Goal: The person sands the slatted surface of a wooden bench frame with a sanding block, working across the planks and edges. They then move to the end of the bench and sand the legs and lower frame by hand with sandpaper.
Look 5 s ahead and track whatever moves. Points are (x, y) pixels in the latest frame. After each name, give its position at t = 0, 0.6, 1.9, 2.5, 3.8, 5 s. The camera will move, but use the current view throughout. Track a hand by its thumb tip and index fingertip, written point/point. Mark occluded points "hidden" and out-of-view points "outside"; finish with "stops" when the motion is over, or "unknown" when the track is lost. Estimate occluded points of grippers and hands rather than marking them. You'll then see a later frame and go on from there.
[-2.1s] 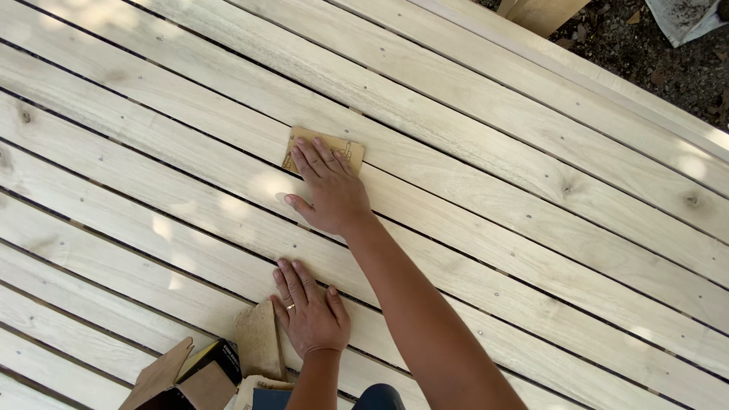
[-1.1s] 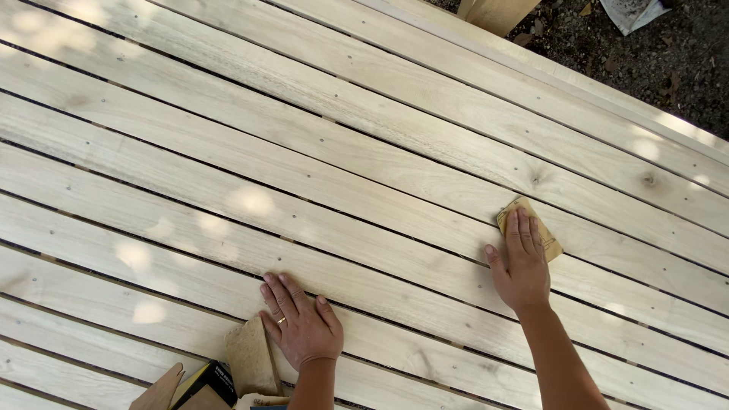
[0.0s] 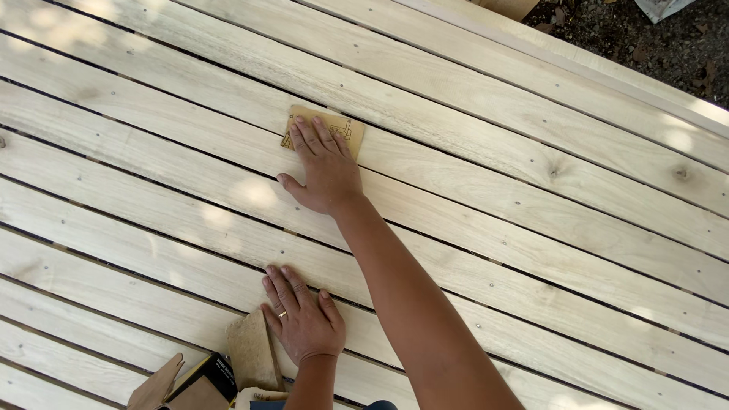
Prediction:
folded sandpaper sheet with tan backing and dark grit: (323, 134) (377, 162) (673, 403) outside outside outside
left hand: (321, 284)/(280, 259) (323, 285)/(281, 261) (325, 296)/(290, 265) outside/(428, 379) outside outside
right hand: (282, 175)/(294, 114) (323, 189)/(341, 142) (616, 370)/(661, 353) outside outside outside

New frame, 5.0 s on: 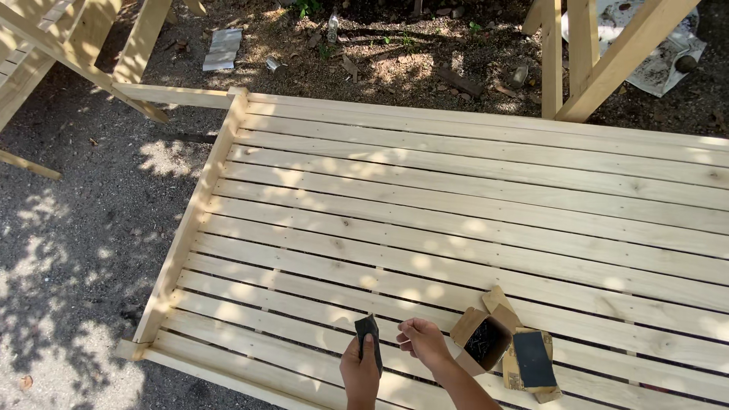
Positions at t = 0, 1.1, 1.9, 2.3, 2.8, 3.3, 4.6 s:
folded sandpaper sheet with tan backing and dark grit: (368, 343) (433, 261) (391, 254) (379, 245) (374, 246) (380, 252) (400, 258)
left hand: (368, 329)/(377, 340) (449, 269)/(451, 251) (406, 271)/(397, 246) (390, 255)/(395, 243) (386, 249)/(388, 247) (390, 255)/(392, 256) (412, 264)/(414, 261)
right hand: (399, 319)/(395, 329) (489, 257)/(502, 246) (485, 263)/(503, 257) stops

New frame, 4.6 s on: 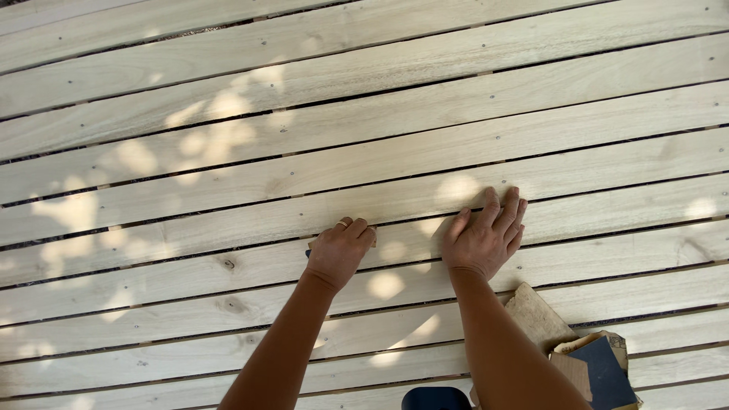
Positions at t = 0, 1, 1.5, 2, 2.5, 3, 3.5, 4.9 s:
folded sandpaper sheet with tan backing and dark grit: (341, 241) (274, 248) (269, 251) (358, 238) (396, 236) (414, 232) (438, 229) (455, 230)
left hand: (363, 241)/(363, 239) (290, 244)/(297, 238) (297, 238)/(295, 237) (380, 234)/(378, 234) (413, 236)/(411, 237) (435, 231)/(437, 234) (467, 228)/(470, 227) (474, 223)/(477, 228)
right hand: (467, 210)/(492, 189) (467, 209)/(494, 188) (515, 211)/(540, 187) (507, 215)/(534, 191) (503, 219)/(529, 194) (499, 221)/(526, 196) stops

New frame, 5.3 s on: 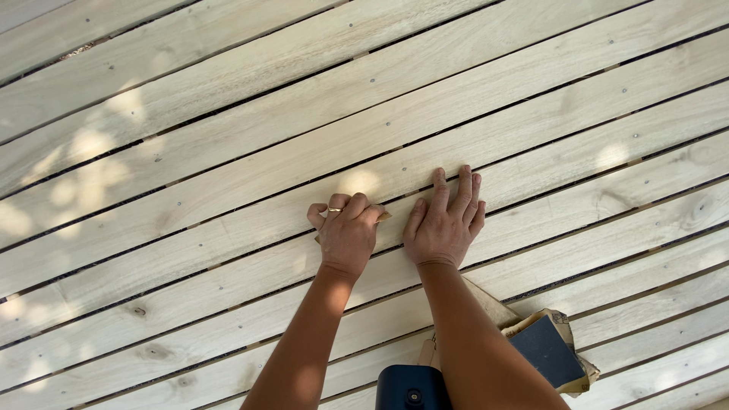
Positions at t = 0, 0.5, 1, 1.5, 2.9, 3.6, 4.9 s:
folded sandpaper sheet with tan backing and dark grit: (353, 225) (355, 226) (252, 263) (347, 239) (193, 212) (181, 203) (235, 207)
left hand: (374, 212)/(381, 217) (373, 213)/(381, 215) (282, 255)/(286, 252) (377, 241)/(380, 237) (223, 202)/(224, 201) (209, 197)/(207, 193) (274, 199)/(270, 201)
right hand: (423, 202)/(441, 171) (425, 200)/(444, 168) (424, 200)/(443, 168) (426, 197)/(445, 165) (360, 186)/(382, 150) stops

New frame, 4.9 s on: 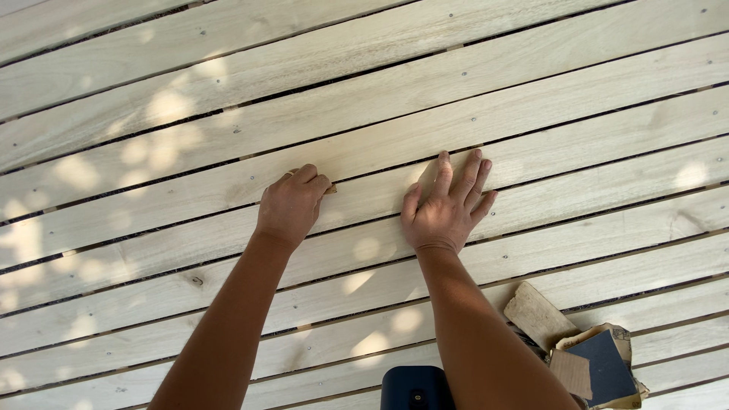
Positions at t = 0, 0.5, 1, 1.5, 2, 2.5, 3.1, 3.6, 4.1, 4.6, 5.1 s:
folded sandpaper sheet with tan backing and dark grit: (305, 191) (327, 187) (320, 190) (291, 195) (298, 198) (240, 222) (389, 222) (389, 222) (219, 213) (232, 187) (464, 133)
left hand: (333, 187)/(328, 189) (351, 184)/(348, 186) (339, 187)/(340, 189) (319, 192)/(317, 194) (319, 192)/(318, 192) (261, 223)/(261, 220) (259, 266)/(231, 248) (250, 263)/(216, 248) stops

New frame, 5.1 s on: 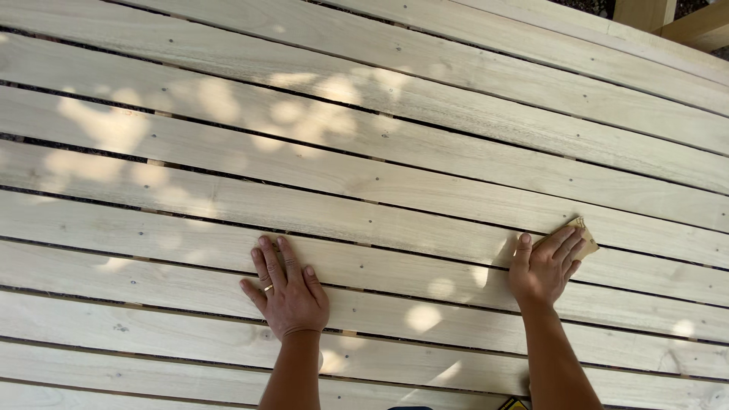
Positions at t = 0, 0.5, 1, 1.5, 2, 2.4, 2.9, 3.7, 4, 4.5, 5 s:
folded sandpaper sheet with tan backing and dark grit: (568, 245) (373, 208) (366, 223) (422, 185) (327, 137) (600, 223) (430, 240) (490, 269) (533, 278) (546, 290) (558, 264)
right hand: (512, 223)/(568, 208) (325, 245)/(359, 186) (325, 255)/(355, 199) (382, 219)/(408, 168) (275, 177)/(314, 116) (545, 201)/(603, 192) (385, 278)/(410, 230) (445, 287)/(472, 245) (481, 280)/(524, 263) (503, 279)/(532, 266) (499, 264)/(547, 239)

